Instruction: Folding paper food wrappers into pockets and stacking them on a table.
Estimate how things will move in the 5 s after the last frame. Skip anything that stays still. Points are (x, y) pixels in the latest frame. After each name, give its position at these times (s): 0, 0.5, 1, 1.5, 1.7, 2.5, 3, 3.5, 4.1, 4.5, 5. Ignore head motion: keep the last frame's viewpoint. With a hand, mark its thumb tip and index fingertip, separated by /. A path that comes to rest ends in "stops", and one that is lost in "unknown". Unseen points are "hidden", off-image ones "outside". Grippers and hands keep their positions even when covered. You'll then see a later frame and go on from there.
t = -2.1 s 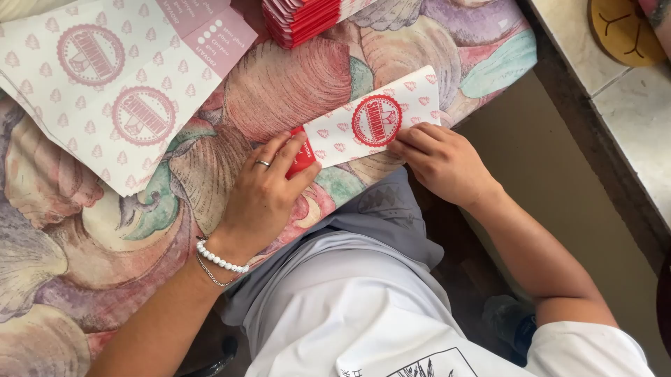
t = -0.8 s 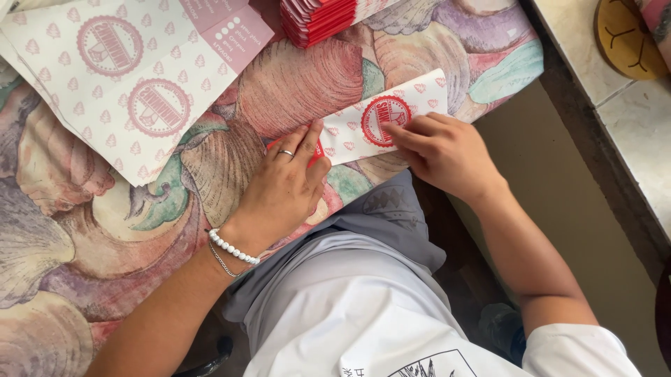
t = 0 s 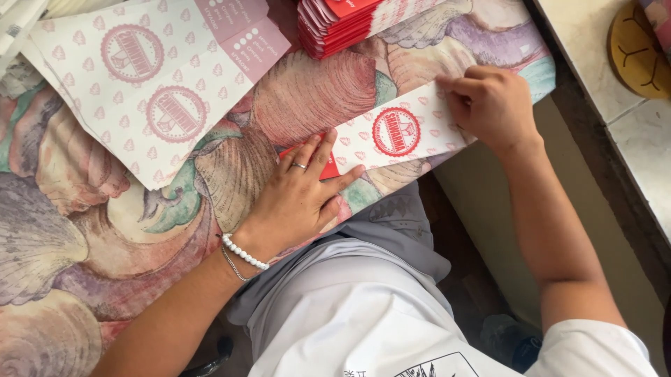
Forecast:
red and white printed paper wrapper: (382, 135) (383, 136) (383, 137) (380, 132) (377, 132) (382, 136) (379, 134) (379, 135) (385, 146) (388, 81) outside
left hand: (342, 198)/(364, 167) (336, 173)/(362, 165) (337, 174)/(353, 164) (339, 176)/(359, 154) (337, 178)/(364, 157) (331, 171)/(359, 162) (337, 171)/(355, 159) (335, 173)/(353, 161) (331, 176)/(343, 114) (339, 136)/(326, 100) (201, 152)/(177, 114)
right hand: (452, 83)/(439, 85) (431, 158)/(420, 156) (433, 156)/(429, 154) (385, 140)/(367, 126) (372, 127)/(365, 122) (432, 158)/(423, 156) (366, 139)/(361, 119) (434, 93)/(439, 78) (448, 114)/(486, 84) (400, 97)/(404, 103) outside

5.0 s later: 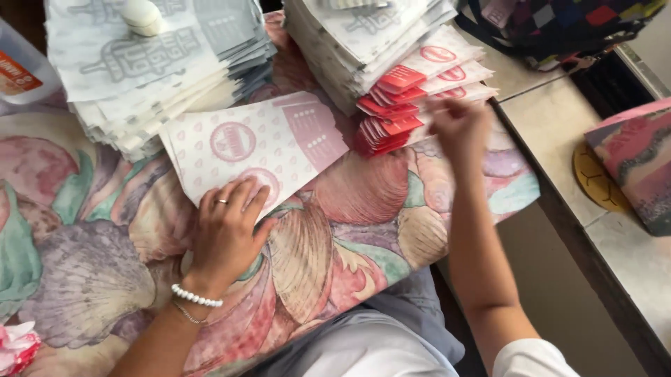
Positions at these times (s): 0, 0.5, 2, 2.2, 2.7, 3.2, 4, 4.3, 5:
red and white printed paper wrapper: (254, 159) (256, 174) (254, 167) (256, 168) (255, 169) (254, 167) (357, 229) (372, 209) (390, 201)
left hand: (275, 220)/(267, 189) (250, 208)/(226, 197) (226, 203)/(221, 197) (233, 199)/(229, 200) (234, 197)/(230, 196) (226, 191)/(192, 180) (325, 226)/(320, 218) (335, 208)/(334, 192) (345, 222)/(346, 210)
right hand: (429, 104)/(425, 111) (279, 192)/(276, 190) (266, 185)/(265, 178) (267, 183)/(266, 179) (264, 193)/(267, 187) (272, 184)/(273, 133) (344, 308)/(348, 274) (436, 211)/(489, 170) (446, 219)/(492, 190)

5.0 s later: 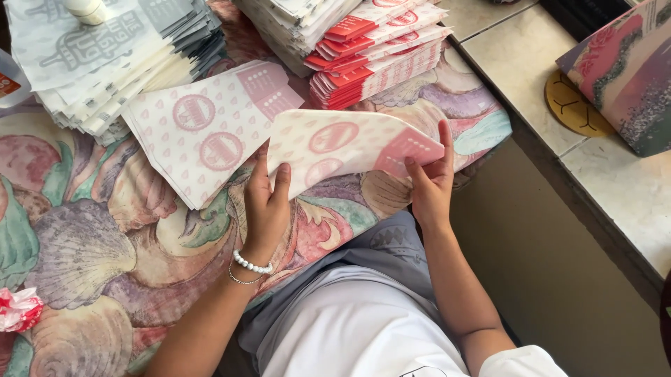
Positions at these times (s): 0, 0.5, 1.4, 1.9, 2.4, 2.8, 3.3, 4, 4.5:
red and white printed paper wrapper: (344, 150) (344, 156) (349, 154) (350, 151) (349, 149) (347, 150) (347, 207) stops
left hand: (284, 165)/(287, 156) (278, 159)/(284, 154) (279, 162)/(287, 156) (286, 164)/(293, 158) (285, 172)/(290, 166) (289, 174)/(298, 170) (280, 163)/(274, 149) (290, 173)/(292, 170) (282, 171)/(289, 171)
right hand: (406, 161)/(447, 125) (415, 166)/(451, 130) (407, 169)/(433, 125) (406, 168)/(431, 129) (368, 122)/(374, 107) (371, 115)/(373, 117) (333, 156)/(331, 155) (330, 160)/(333, 161) (337, 158)/(325, 162)

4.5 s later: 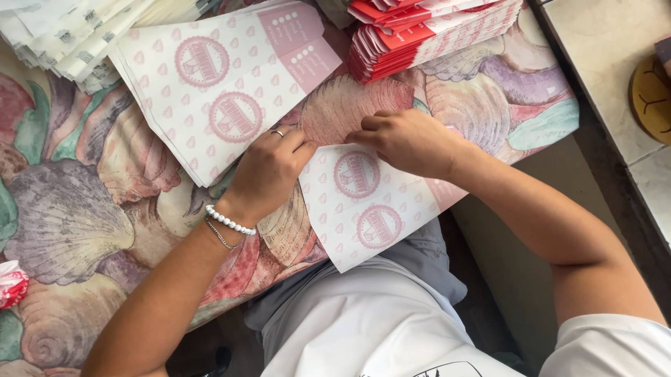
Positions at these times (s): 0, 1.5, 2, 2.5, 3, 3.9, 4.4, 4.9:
left hand: (305, 149)/(312, 149) (323, 179)/(332, 149) (319, 180)/(334, 150) (325, 179)/(352, 152) (333, 178)/(363, 144) (361, 175)/(369, 149) (367, 176)/(393, 143) (373, 172)/(401, 139)
right hand: (373, 141)/(357, 142) (430, 129)/(417, 126) (426, 146)/(410, 144) (433, 143)/(393, 145) (429, 146)/(404, 145) (432, 145)/(421, 144) (446, 158)/(426, 140) (459, 155)/(437, 142)

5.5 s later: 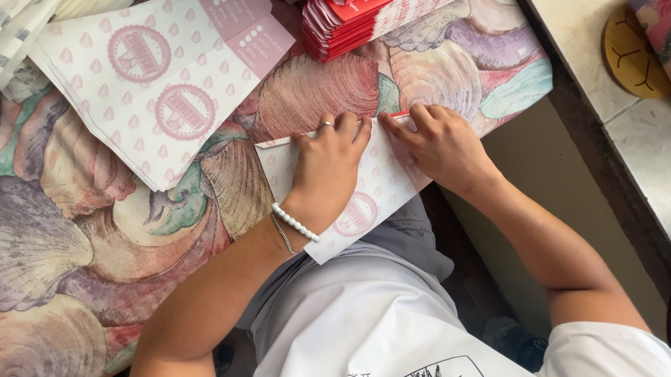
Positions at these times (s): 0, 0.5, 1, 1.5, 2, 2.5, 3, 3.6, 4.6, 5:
red and white printed paper wrapper: (353, 180) (354, 181) (387, 120) (369, 105) (357, 107) (354, 103) (358, 102) (363, 98) (358, 103) (368, 111)
left hand: (346, 154)/(362, 122) (366, 149)/(353, 130) (332, 115)/(333, 105) (320, 177)/(318, 119) (280, 116)/(277, 98) (268, 117)/(275, 104) (269, 113)/(275, 110) (264, 109)/(267, 101) (260, 111)/(265, 107) (276, 153)/(288, 147)
right hand: (414, 135)/(385, 118) (476, 104)/(476, 63) (430, 160)/(465, 58) (417, 105)/(439, 96) (360, 82)/(339, 66) (333, 193)/(322, 181) (406, 87)/(451, 33) (415, 94)/(433, 36) (324, 189)/(318, 182) (328, 192)/(318, 178)

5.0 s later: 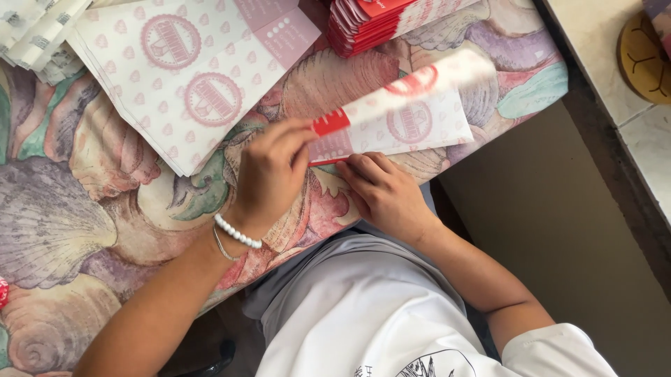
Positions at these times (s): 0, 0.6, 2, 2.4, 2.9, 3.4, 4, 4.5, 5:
red and white printed paper wrapper: (396, 105) (399, 118) stops
left hand: (304, 143)/(316, 137) (312, 164)/(319, 160) (319, 161)/(327, 164) (319, 161)/(326, 161) (318, 161)/(327, 159) (315, 161)/(327, 160) (318, 167)/(326, 161) (328, 168)/(332, 158) (327, 164)/(335, 151)
right hand: (351, 184)/(343, 169) (345, 164)/(339, 160) (385, 157)/(381, 155) (391, 154)/(390, 151) (414, 153)/(411, 150) (385, 153)/(385, 154) (415, 154)/(413, 152) (432, 152)/(430, 149) (431, 153)/(426, 149)

